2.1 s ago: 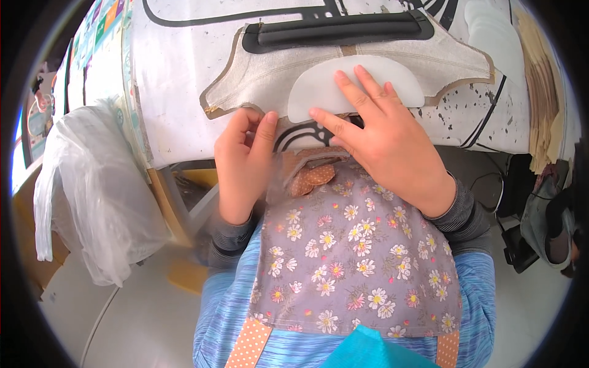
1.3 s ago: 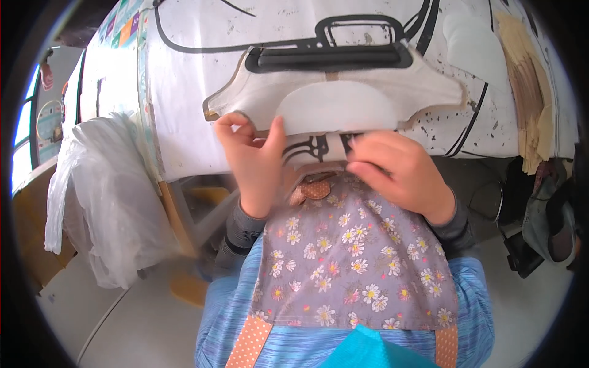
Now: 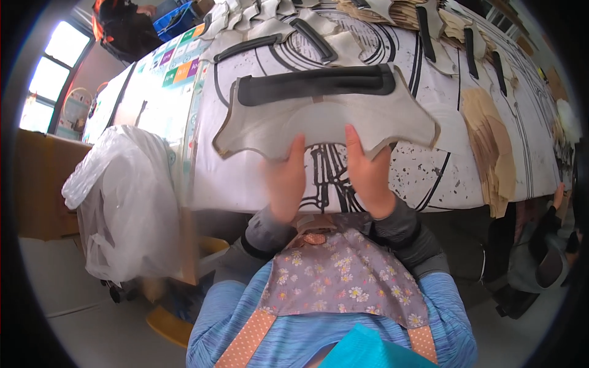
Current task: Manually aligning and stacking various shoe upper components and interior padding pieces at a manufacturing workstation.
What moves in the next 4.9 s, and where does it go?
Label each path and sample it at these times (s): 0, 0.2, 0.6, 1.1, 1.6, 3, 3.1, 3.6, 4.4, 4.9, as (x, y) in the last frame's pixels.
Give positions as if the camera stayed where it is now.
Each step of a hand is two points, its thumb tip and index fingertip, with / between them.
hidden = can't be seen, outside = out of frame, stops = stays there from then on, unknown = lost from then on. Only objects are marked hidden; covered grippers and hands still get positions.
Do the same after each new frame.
beige shoe upper with black padded collar and white insert: (319, 107) (309, 111) (274, 118) (245, 100) (241, 109) (242, 115) stops
beige shoe upper with black padded collar: hidden hidden hidden hidden hidden (346, 182) (346, 182) (347, 181) (326, 144) (326, 144)
white half-moon padding piece: hidden hidden hidden hidden hidden hidden hidden hidden (364, 161) (333, 165)
left hand: (300, 139)/(295, 134) (296, 141)/(290, 133) (280, 141)/(277, 136) (226, 124)/(218, 115) (254, 137)/(235, 120) (223, 144)/(225, 143) (228, 149)/(230, 149) (302, 202)/(290, 182) (309, 168)/(307, 177) (302, 177)/(286, 195)
right hand: (344, 141)/(345, 130) (332, 139)/(335, 128) (304, 139)/(311, 137) (285, 129)/(289, 116) (343, 189)/(335, 170) (418, 134)/(426, 125) (434, 138)/(439, 127) (459, 154)/(465, 138) (411, 158)/(405, 147) (358, 167)/(372, 168)

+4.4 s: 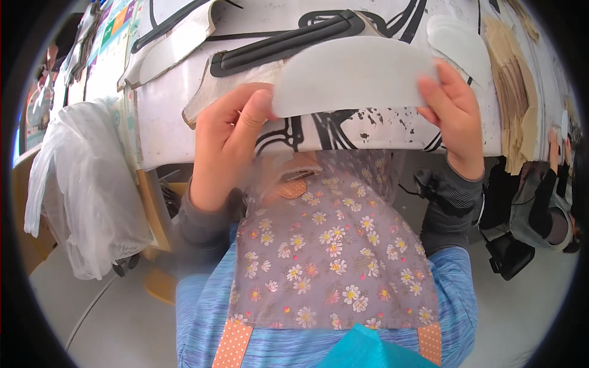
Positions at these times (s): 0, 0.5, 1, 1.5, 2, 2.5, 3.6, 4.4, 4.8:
white half-moon padding piece: (354, 75) (305, 82) (306, 84) (297, 84) (299, 85) (300, 96) (290, 102) (281, 104) (290, 105)
left hand: (264, 91)/(266, 103) (259, 104)/(238, 133) (265, 108)/(244, 133) (250, 104)/(229, 131) (235, 103)/(214, 138) (258, 122)/(235, 146) (250, 124)/(229, 147) (251, 118)/(227, 140) (253, 119)/(233, 141)
right hand: (426, 80)/(416, 62) (345, 84)/(366, 87) (340, 85)/(360, 93) (335, 87)/(354, 93) (346, 83)/(358, 92) (341, 99)/(360, 110) (325, 108)/(344, 117) (333, 120)/(339, 121) (343, 105)/(357, 112)

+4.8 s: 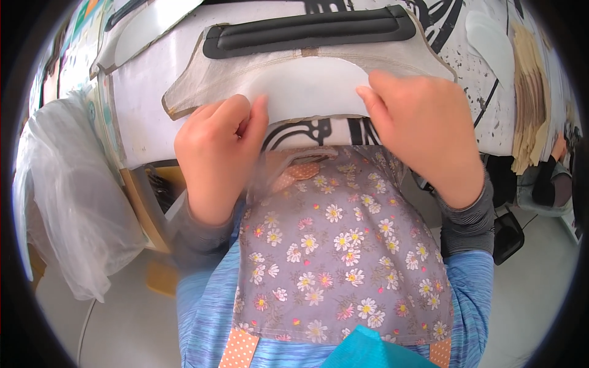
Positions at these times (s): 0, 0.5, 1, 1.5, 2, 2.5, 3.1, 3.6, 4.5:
beige shoe upper with black padded collar: (309, 53) (309, 53) (305, 53) (306, 51) (309, 59) (311, 57) (299, 55) (294, 56) (291, 53)
white half-moon padding piece: (311, 87) (323, 89) (306, 82) (315, 79) (310, 92) (319, 86) (319, 81) (314, 81) (299, 83)
left hand: (261, 103)/(237, 132) (293, 110)/(280, 84) (334, 147)/(345, 97) (331, 142)/(350, 103) (286, 147)/(291, 134) (225, 119)/(240, 131) (242, 142)/(249, 156) (236, 141)/(249, 161) (214, 147)/(235, 142)
right hand: (376, 92)/(391, 102) (387, 101)/(414, 105) (405, 71)/(426, 68) (419, 47)/(444, 54) (436, 81)/(449, 62) (288, 173)/(268, 106) (280, 172)/(270, 100) (287, 171)/(265, 107) (308, 147)/(306, 103)

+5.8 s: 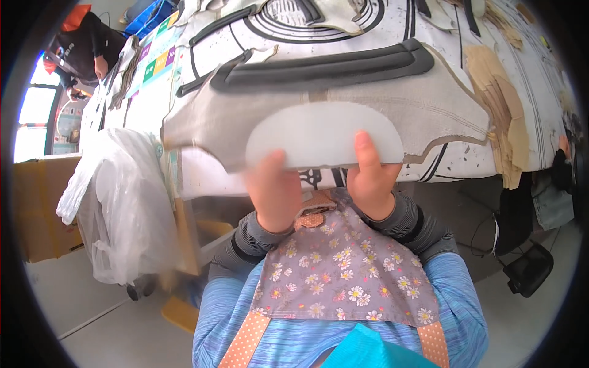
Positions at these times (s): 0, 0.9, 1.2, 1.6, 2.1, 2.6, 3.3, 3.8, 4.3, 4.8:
beige shoe upper with black padded collar: (320, 101) (299, 96) (354, 96) (340, 81) (200, 71) (214, 87) stops
white half-moon padding piece: (324, 134) (299, 114) (352, 121) (336, 105) (205, 90) (216, 102) stops
left hand: (281, 154)/(276, 133) (289, 138)/(281, 123) (327, 149)/(316, 122) (311, 144)/(302, 121) (188, 106)/(184, 97) (160, 180)/(162, 154) (183, 190)/(186, 134) (182, 195)/(183, 137) (184, 195)/(186, 135) (228, 244)/(187, 181)
right hand: (356, 139)/(351, 123) (328, 134)/(323, 119) (367, 126)/(366, 112) (338, 123)/(341, 99) (222, 87)/(223, 90) (218, 135)/(226, 144) (236, 203)/(221, 157) (229, 228)/(217, 143) (244, 223)/(229, 154) (244, 182)/(215, 131)

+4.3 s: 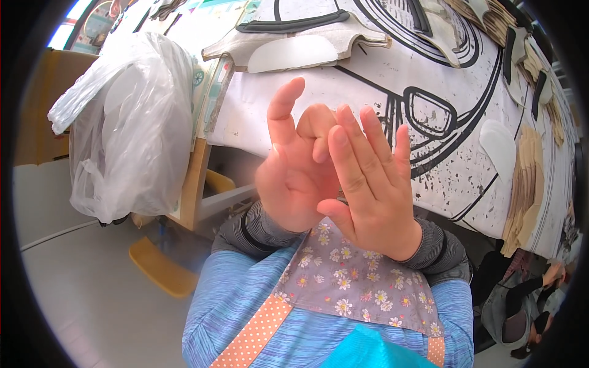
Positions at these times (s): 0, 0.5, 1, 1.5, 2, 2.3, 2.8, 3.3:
left hand: (261, 152)/(288, 75) (314, 240)/(316, 146) (370, 226)/(391, 237) (369, 245)/(392, 240) (371, 237)/(387, 257) (373, 229)/(396, 245) (360, 249)/(391, 201) (335, 193)/(331, 136)
right hand: (314, 210)/(337, 127) (349, 169)/(360, 98) (391, 173)/(412, 155) (382, 189)/(378, 174) (385, 193)/(387, 179) (395, 193)/(393, 179) (387, 188)/(381, 169) (412, 153)/(420, 134)

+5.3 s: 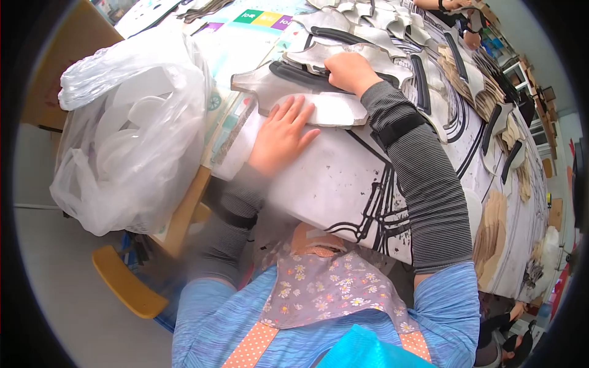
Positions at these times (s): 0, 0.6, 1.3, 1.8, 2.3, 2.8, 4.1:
beige shoe upper with black padded collar: (354, 61) (336, 58) (425, 185) (407, 199) (415, 199) stops
white half-moon padding piece: hidden hidden hidden hidden hidden (460, 200) (415, 217)
left hand: (314, 130)/(310, 105) (312, 127)/(309, 104) (282, 106)/(290, 84) (269, 129)/(278, 118) (295, 158)/(296, 142) (286, 159)/(281, 141) (389, 203)/(371, 210)
right hand: (333, 72)/(330, 69) (332, 68)/(330, 65) (472, 199)/(467, 193) (430, 212)/(428, 194) (437, 197)/(432, 183) (462, 216)/(473, 201) (429, 229)/(426, 241)

